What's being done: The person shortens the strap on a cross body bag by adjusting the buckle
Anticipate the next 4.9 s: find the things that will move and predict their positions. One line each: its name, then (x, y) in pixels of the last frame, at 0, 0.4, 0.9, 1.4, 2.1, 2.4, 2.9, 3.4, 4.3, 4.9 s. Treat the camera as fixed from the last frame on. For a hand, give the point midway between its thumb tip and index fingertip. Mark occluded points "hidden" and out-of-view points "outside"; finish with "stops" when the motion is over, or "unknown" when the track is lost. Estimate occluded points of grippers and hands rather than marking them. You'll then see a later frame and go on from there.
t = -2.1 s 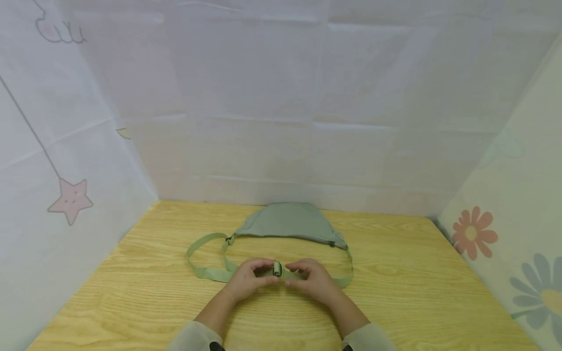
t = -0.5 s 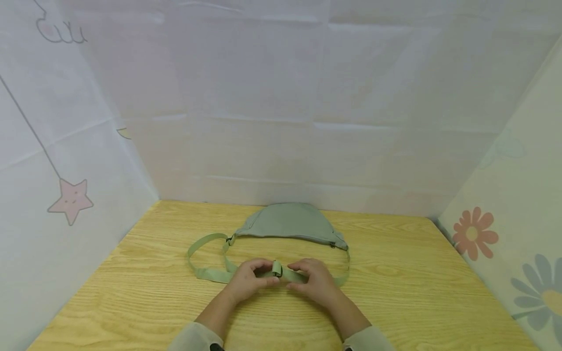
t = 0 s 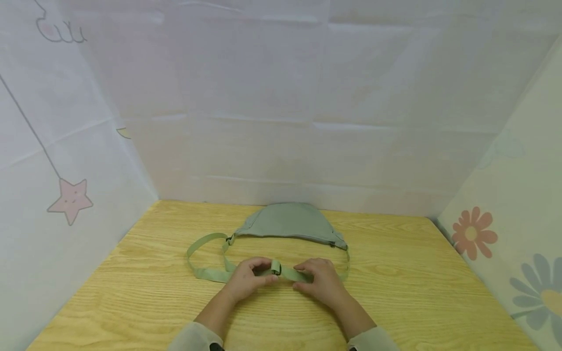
right hand: (299, 280) (298, 279) (298, 276) (296, 277) (290, 279) (289, 277) (288, 277) (296, 283) stops

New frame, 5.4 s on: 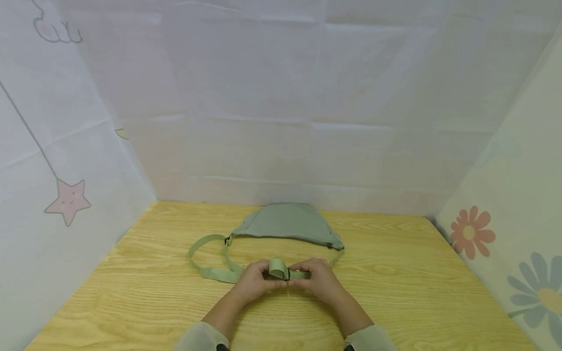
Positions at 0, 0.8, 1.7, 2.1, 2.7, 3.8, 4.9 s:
left hand: (291, 281) (290, 283) (285, 283) (285, 282) (278, 280) (257, 278) (249, 275)

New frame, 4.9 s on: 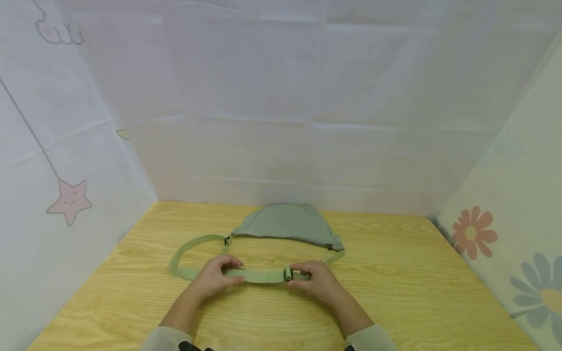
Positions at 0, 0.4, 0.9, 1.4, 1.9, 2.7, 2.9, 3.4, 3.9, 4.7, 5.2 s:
left hand: (249, 275) (255, 272) (274, 273) (289, 279) (293, 279) (290, 274) (290, 272) (291, 273) (294, 275) stops
right hand: (293, 278) (293, 278) (292, 278) (292, 279) (292, 279) (302, 276) (302, 273) (302, 273) (300, 277) (300, 273) (306, 277)

